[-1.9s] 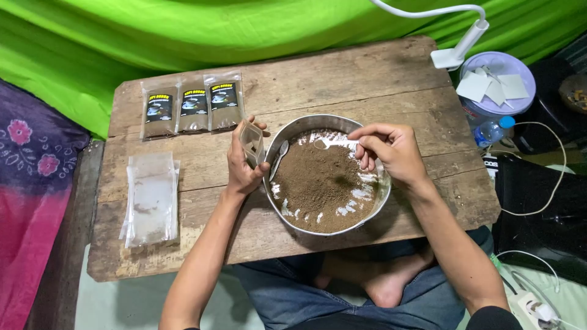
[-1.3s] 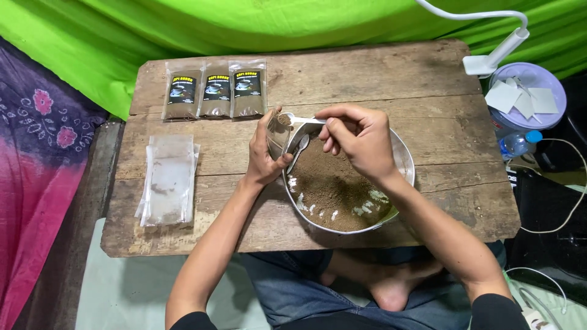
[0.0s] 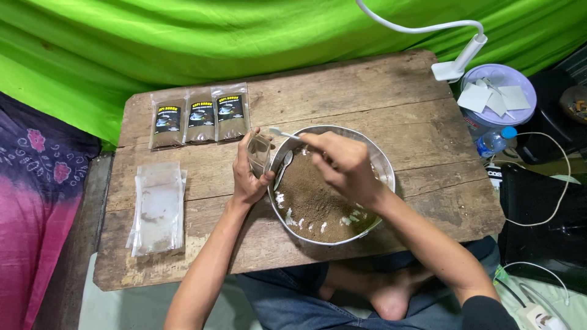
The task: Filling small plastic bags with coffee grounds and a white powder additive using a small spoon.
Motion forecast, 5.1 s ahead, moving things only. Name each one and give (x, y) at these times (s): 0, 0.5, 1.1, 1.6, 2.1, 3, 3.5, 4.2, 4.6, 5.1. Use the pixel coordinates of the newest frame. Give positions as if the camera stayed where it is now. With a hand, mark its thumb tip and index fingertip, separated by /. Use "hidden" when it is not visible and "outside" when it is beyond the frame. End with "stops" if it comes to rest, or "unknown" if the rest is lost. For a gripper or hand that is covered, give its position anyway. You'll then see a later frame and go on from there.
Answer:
clear plastic bag with coffee grounds: (260, 154) (262, 151) (255, 146) (254, 145) (254, 143) (254, 146) (252, 144) (251, 147) (258, 146) (253, 147)
small white plastic spoon: (288, 135) (324, 142) (323, 153) (322, 153) (321, 153) (322, 157) (323, 162) (325, 156) stops
left hand: (276, 175)/(259, 130) (283, 166)/(257, 127) (279, 156)/(253, 122) (277, 155)/(253, 122) (278, 156)/(253, 122) (264, 169)/(249, 120) (266, 164)/(247, 121) (266, 167)/(244, 123) (278, 169)/(251, 123) (271, 164)/(248, 125)
right hand: (312, 152)/(301, 139) (342, 145)/(330, 141) (340, 154)/(329, 150) (341, 154)/(329, 151) (341, 155)/(329, 152) (340, 158)/(328, 155) (337, 161)/(328, 161) (343, 154)/(333, 153) stops

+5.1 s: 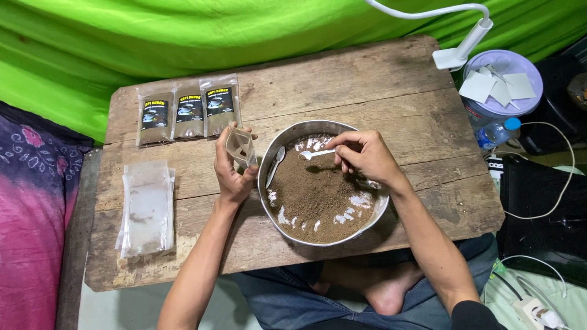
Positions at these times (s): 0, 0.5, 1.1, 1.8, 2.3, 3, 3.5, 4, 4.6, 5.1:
clear plastic bag with coffee grounds: (240, 148) (247, 149) (252, 150) (255, 152) (248, 150) (249, 146) (244, 145) stops
small white plastic spoon: (318, 153) (318, 153) (319, 145) (268, 140) (314, 128) (319, 143) stops
left hand: (260, 167)/(235, 124) (268, 173)/(239, 122) (273, 173)/(250, 124) (275, 171)/(252, 126) (271, 173)/(247, 120) (272, 170)/(245, 119) (269, 167)/(235, 117) (269, 162)/(231, 116) (265, 162)/(233, 115) (262, 156)/(236, 116)
right hand: (340, 150)/(328, 148) (339, 149)/(328, 146) (338, 142)/(327, 138) (294, 152)/(281, 141) (340, 131)/(324, 127) (340, 146)/(329, 143) stops

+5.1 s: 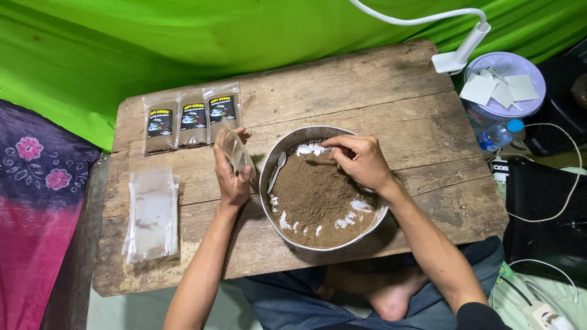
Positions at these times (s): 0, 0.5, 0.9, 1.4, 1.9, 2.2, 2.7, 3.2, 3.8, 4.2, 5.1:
clear plastic bag with coffee grounds: (235, 152) (234, 155) (231, 155) (236, 149) (231, 152) (231, 154) (237, 155) (235, 156) (236, 155) (244, 156) (247, 158)
small white plastic spoon: (314, 148) (312, 149) (311, 149) (314, 154) (316, 159) (316, 158) (315, 157) (316, 156) (316, 155) (292, 145) (256, 146)
left hand: (256, 165)/(230, 125) (244, 163)/(228, 123) (246, 159)/(221, 123) (257, 157)/(236, 125) (248, 161)/(229, 126) (251, 164)/(229, 129) (242, 178)/(228, 125) (245, 175)/(233, 128) (244, 179)/(228, 126) (264, 178)/(245, 134) (260, 178)/(248, 133)
right hand: (336, 150)/(324, 148) (333, 150)/(323, 148) (334, 150)/(323, 148) (334, 154)/(323, 151) (334, 159)/(324, 158) (335, 157)/(322, 156) (334, 155)/(322, 154) (335, 153)/(324, 150) (334, 152)/(324, 149) (314, 140)/(303, 136) (286, 153)/(265, 141)

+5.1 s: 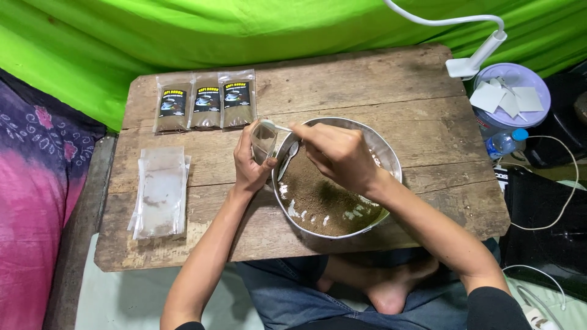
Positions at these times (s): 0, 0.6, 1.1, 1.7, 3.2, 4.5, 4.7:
small white plastic spoon: (280, 128) (284, 131) (333, 129) (335, 162) (305, 128) (338, 121) (334, 127)
left hand: (278, 162)/(265, 118) (279, 162)/(267, 117) (275, 161)/(261, 118) (263, 164)/(250, 111) (283, 158)/(262, 114) (284, 151)/(253, 111) (282, 149)/(254, 111)
right hand: (307, 138)/(290, 124) (307, 137)/(291, 117) (354, 137)/(342, 129) (350, 166)/(340, 163) (328, 129)/(317, 121) (359, 126)/(347, 121) (353, 131)/(342, 126)

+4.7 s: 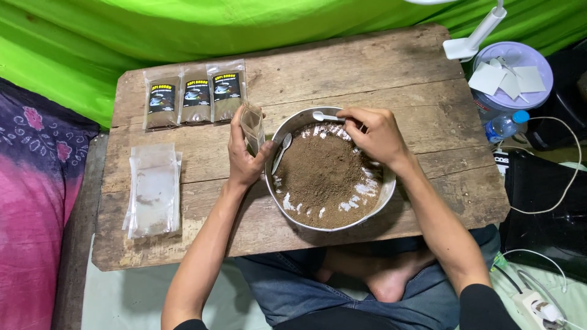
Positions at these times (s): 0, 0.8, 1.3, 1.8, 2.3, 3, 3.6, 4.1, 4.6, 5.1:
small white plastic spoon: (329, 117) (323, 137) stops
left hand: (275, 142)/(246, 104) (262, 139)/(241, 106) (263, 137)/(244, 107) (266, 137)/(246, 107) (270, 137)/(252, 109) (272, 138)/(250, 107) (267, 142)/(239, 106) (266, 138)/(230, 103) (273, 141)/(250, 108) (273, 139)/(251, 109)
right hand: (349, 121)/(338, 116) (344, 139)/(333, 134) (343, 143)/(333, 140) stops

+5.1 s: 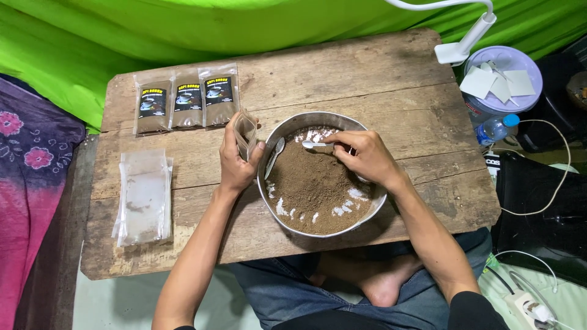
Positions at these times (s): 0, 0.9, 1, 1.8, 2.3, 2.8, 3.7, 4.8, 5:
clear plastic bag with coffee grounds: (246, 136) (247, 134) (247, 134) (248, 134) (248, 134) (248, 134) (231, 134) stops

